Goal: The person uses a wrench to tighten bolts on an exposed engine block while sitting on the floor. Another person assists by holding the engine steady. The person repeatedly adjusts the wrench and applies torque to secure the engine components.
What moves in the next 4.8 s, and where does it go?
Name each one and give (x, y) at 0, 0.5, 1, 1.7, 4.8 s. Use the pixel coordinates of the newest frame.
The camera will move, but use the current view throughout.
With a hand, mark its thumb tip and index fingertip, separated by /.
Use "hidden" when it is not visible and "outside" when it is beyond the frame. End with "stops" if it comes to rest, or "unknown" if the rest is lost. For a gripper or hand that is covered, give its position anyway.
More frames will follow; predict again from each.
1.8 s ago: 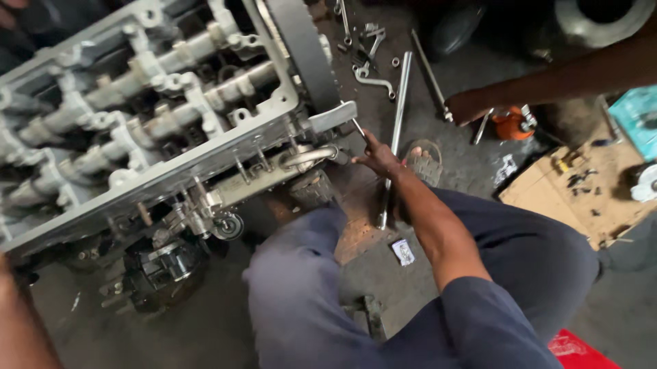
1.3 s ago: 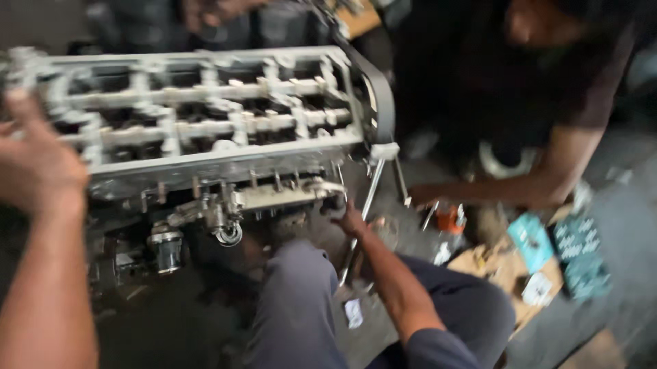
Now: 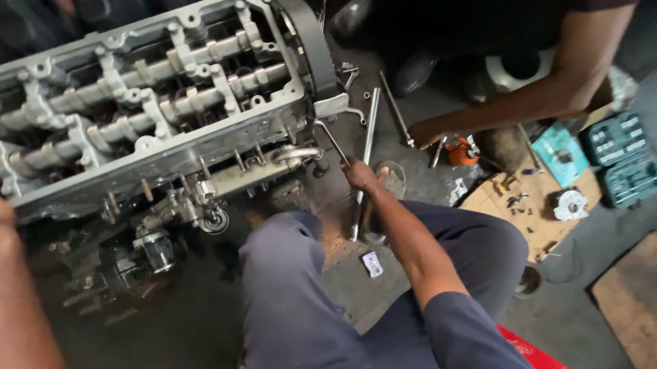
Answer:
right hand: (342, 164)/(343, 161) (329, 175)/(336, 155) (327, 183)/(335, 153) (322, 174)/(331, 153) (336, 182)/(343, 167)

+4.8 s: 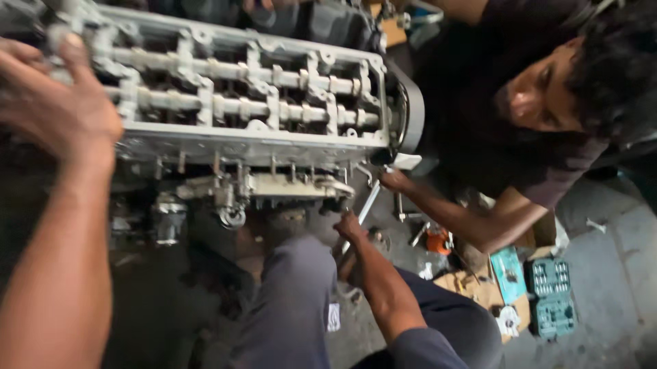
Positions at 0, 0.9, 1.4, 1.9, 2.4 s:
silver offset ring wrench: hidden (351, 183) (337, 182) (323, 190) (345, 189)
right hand: (328, 225)/(339, 213) (351, 203)/(347, 204) (337, 206)/(338, 201) (322, 215)/(327, 201) (333, 206)/(340, 199)

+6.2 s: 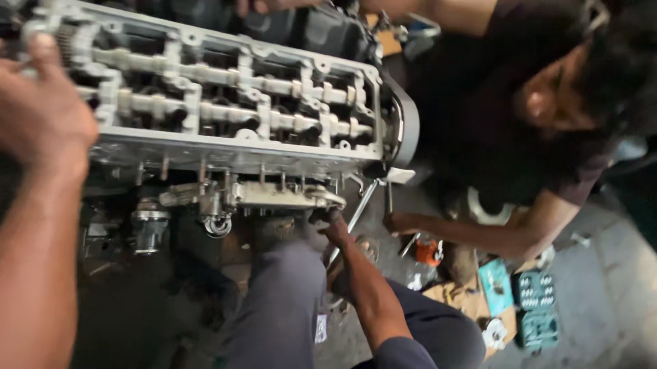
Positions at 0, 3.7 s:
left hand: (43, 52)/(12, 59) (56, 64)/(8, 61)

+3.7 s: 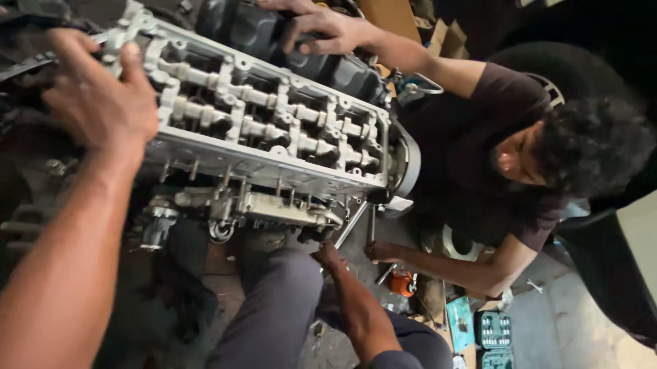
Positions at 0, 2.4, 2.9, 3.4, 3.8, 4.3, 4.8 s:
silver offset ring wrench: hidden (298, 221) (302, 218) (327, 226) (330, 217) (331, 212) hidden
left hand: (128, 67)/(91, 59) outside outside (87, 41)/(66, 58) (83, 53)/(49, 31) (103, 50)/(57, 33) (117, 38)/(74, 33)
right hand: (304, 252)/(311, 237) (289, 255)/(300, 238) (293, 253)/(305, 240) (319, 237)/(321, 240) (322, 226)/(319, 230) (313, 231)/(312, 228) (314, 259)/(317, 256)

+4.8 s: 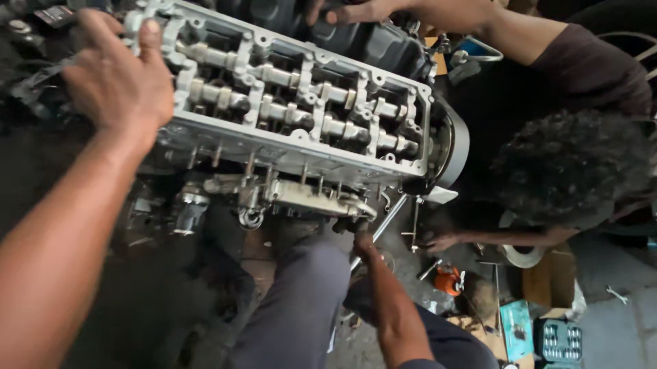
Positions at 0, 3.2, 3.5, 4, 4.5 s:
silver offset ring wrench: hidden hidden (371, 211) (380, 202) (389, 191)
left hand: (149, 33)/(111, 32) (152, 39)/(129, 46) (146, 31)/(113, 38) (140, 31)/(95, 24) (145, 40)/(102, 47)
right hand: (347, 243)/(350, 241) (349, 223)/(351, 221) (350, 224)/(350, 222) (355, 223)/(355, 224) (372, 219)/(367, 221)

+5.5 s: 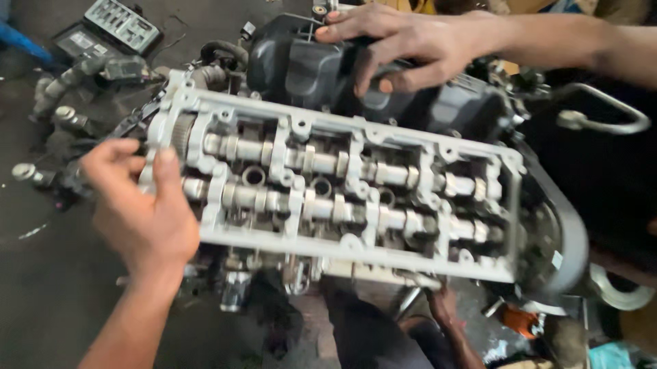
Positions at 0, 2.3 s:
right hand: (393, 87)/(378, 89) (383, 265)/(382, 266)

